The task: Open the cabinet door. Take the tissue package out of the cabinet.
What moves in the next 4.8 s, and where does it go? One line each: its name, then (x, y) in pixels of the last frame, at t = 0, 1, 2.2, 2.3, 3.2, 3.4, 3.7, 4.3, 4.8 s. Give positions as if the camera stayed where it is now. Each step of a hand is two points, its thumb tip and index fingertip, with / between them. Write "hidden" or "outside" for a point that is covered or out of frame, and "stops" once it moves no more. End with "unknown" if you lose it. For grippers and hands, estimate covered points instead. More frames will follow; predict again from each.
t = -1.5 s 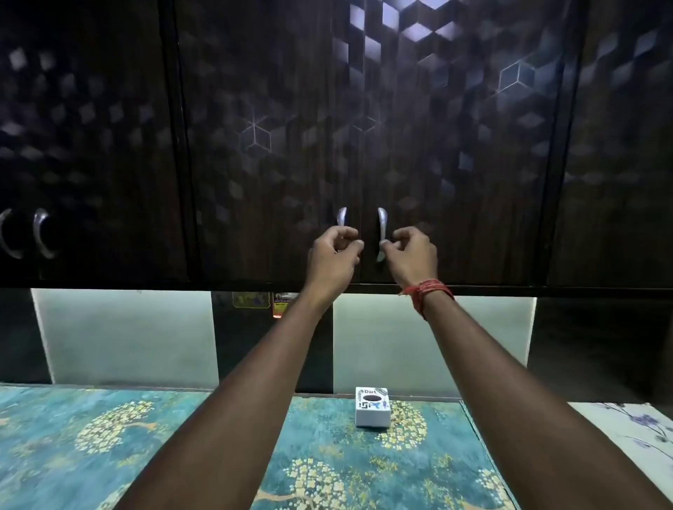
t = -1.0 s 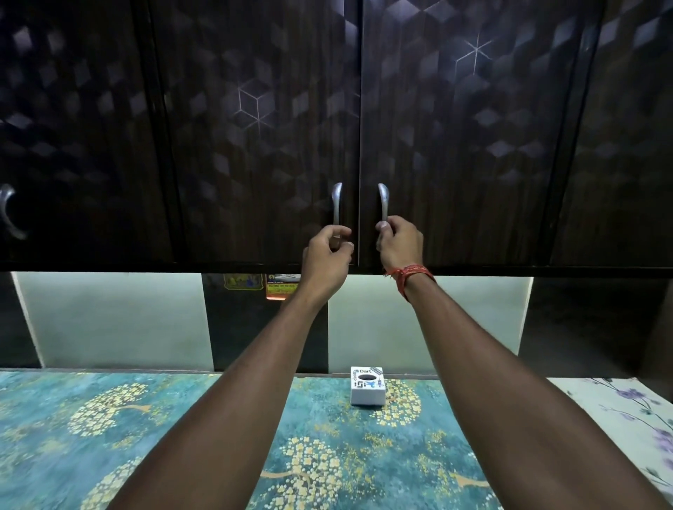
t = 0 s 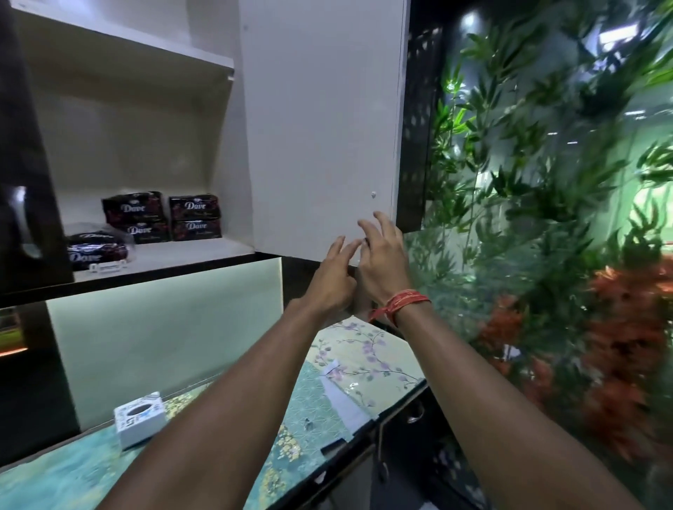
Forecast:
dark cabinet door with white inside: (324, 126) (324, 127) (266, 178) stops
dark cabinet door with white inside: (26, 158) (26, 158) outside outside hidden hidden outside stops
Dove plastic tissue package: (98, 248) (98, 248) (98, 248) (98, 248) (98, 248) (98, 248) (98, 248) (82, 253) (73, 242)
left hand: (345, 279)/(358, 237) (310, 281)/(318, 239) outside/(9, 242) outside unknown
right hand: (369, 241)/(363, 219) (336, 250)/(335, 234) (60, 226)/(33, 247) (32, 231)/outside unknown

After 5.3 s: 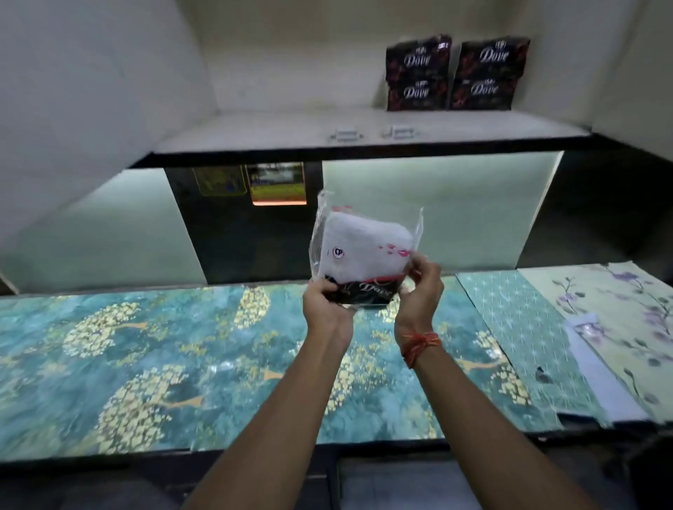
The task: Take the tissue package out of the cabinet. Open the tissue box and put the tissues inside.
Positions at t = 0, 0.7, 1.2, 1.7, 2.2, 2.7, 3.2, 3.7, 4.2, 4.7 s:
Dove plastic tissue package: (365, 263) (356, 315) (358, 311) (348, 322) (327, 318) stops
stack of white tissues: (365, 249) (362, 294) (364, 293) (382, 259) (351, 305) (350, 311) (350, 311) (350, 311) (350, 311) (353, 316)
white tissue box with stickers: (371, 283) (371, 283) (371, 283) (371, 283) (371, 283) (367, 281) (364, 277) (381, 286) (390, 308) (405, 321)
square tissue box base with four feet: hidden hidden hidden hidden hidden hidden (352, 284) (319, 296) (304, 339) (302, 344)
left hand: (339, 290)/(335, 270) (341, 328)/(342, 313) (344, 332)/(348, 313) (329, 330)/(323, 330) (314, 328)/(303, 323) (344, 286)/(337, 282) (358, 281)/(350, 276) (323, 287)/(317, 294) (327, 330)/(294, 332) (351, 329)/(334, 331)
right hand: (418, 256)/(404, 254) (384, 273)/(376, 266) (367, 310)/(373, 307) (394, 277)/(392, 275) (355, 316)/(367, 322) (369, 285)/(371, 276) (371, 275)/(368, 271) (402, 286)/(391, 292) (410, 311)/(398, 313) (421, 330)/(413, 328)

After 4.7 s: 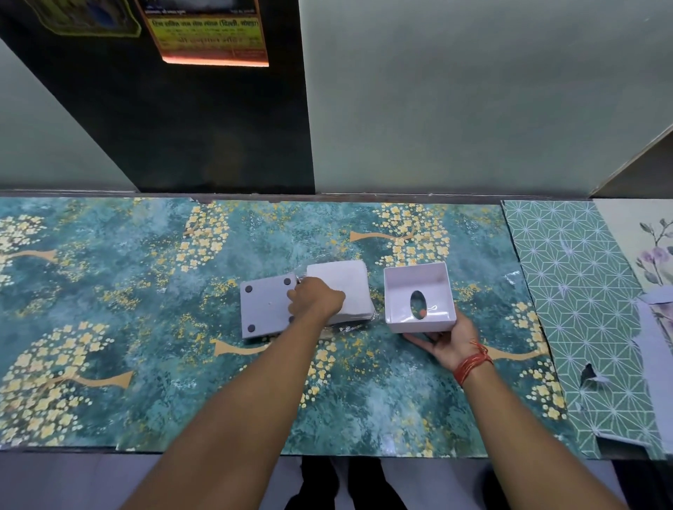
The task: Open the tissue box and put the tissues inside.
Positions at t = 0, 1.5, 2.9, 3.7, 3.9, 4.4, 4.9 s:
stack of white tissues: (341, 289) (363, 288) (364, 304) (357, 296) (329, 314) (329, 314) hidden
white tissue box with stickers: (419, 298) (360, 324) stops
square tissue box base with four feet: (268, 305) (268, 305) (268, 305) (268, 305) (271, 304) (342, 284) (369, 307)
left hand: (338, 296)/(314, 292) (348, 266)/(347, 273) (352, 308)/(354, 287) (303, 280)/(304, 265) (249, 300)/(235, 302) (306, 281)/(305, 268) (342, 298)/(344, 311)
right hand: (438, 308)/(428, 306) (389, 265)/(379, 276) (381, 303)/(371, 283) (349, 285)/(341, 274) (294, 300)/(297, 299) (364, 294)/(369, 281) (389, 309)/(396, 320)

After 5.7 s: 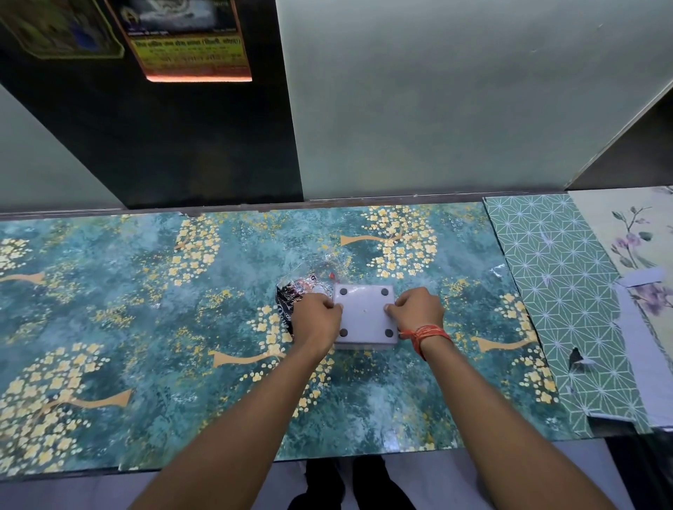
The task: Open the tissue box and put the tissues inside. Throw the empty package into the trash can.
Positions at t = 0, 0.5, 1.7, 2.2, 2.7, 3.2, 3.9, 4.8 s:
Dove plastic tissue package: (302, 291) (302, 291) (302, 291) (302, 291) (302, 291) (302, 291) (351, 325) (415, 352)
white tissue box with stickers: (366, 339) (366, 337) (360, 301) (367, 272) (353, 216) stops
left hand: (337, 304)/(338, 318) (338, 302)/(337, 312) (342, 288)/(326, 281) (324, 252)/(326, 258) (330, 216)/(335, 216) (317, 243)/(305, 247) (310, 321)/(312, 309) (380, 328)/(379, 324)
right hand: (386, 307)/(395, 319) (387, 304)/(395, 320) (390, 281)/(383, 289) (376, 279)/(388, 269) (356, 220)/(365, 232) (385, 255)/(404, 261) (383, 311)/(389, 298) (408, 284)/(398, 302)

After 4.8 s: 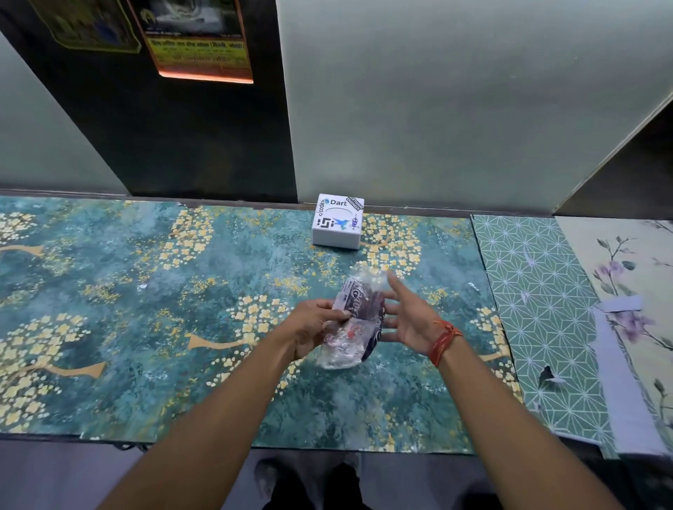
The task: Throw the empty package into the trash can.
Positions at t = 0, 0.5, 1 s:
Dove plastic tissue package: (353, 321) (328, 390) outside
left hand: (349, 322)/(349, 318) (333, 372)/(335, 354) (397, 501)/outside
right hand: (379, 280)/(369, 299) (353, 364)/(357, 341) outside/(419, 501)

